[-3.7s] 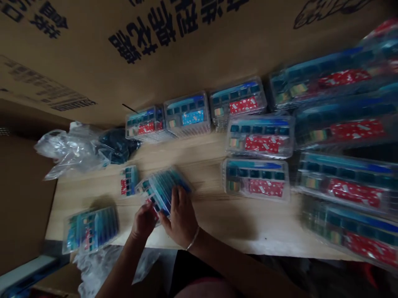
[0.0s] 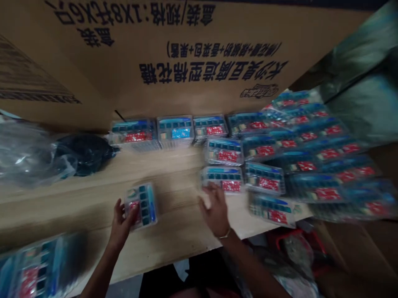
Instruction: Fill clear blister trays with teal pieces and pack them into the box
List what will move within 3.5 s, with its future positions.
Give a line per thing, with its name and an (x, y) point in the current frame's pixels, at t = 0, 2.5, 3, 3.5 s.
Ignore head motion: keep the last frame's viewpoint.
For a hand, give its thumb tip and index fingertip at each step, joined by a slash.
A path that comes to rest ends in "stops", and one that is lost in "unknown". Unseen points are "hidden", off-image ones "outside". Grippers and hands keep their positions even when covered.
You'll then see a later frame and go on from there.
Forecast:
stack of clear trays with teal pieces: (41, 267) (62, 272) (54, 255) (54, 255)
stack of filled trays with red sachets: (223, 180) (223, 180) (223, 180) (205, 190)
left hand: (133, 206)/(117, 199) (34, 295)/(18, 281) (130, 224)/(122, 206) (202, 186)/(197, 177)

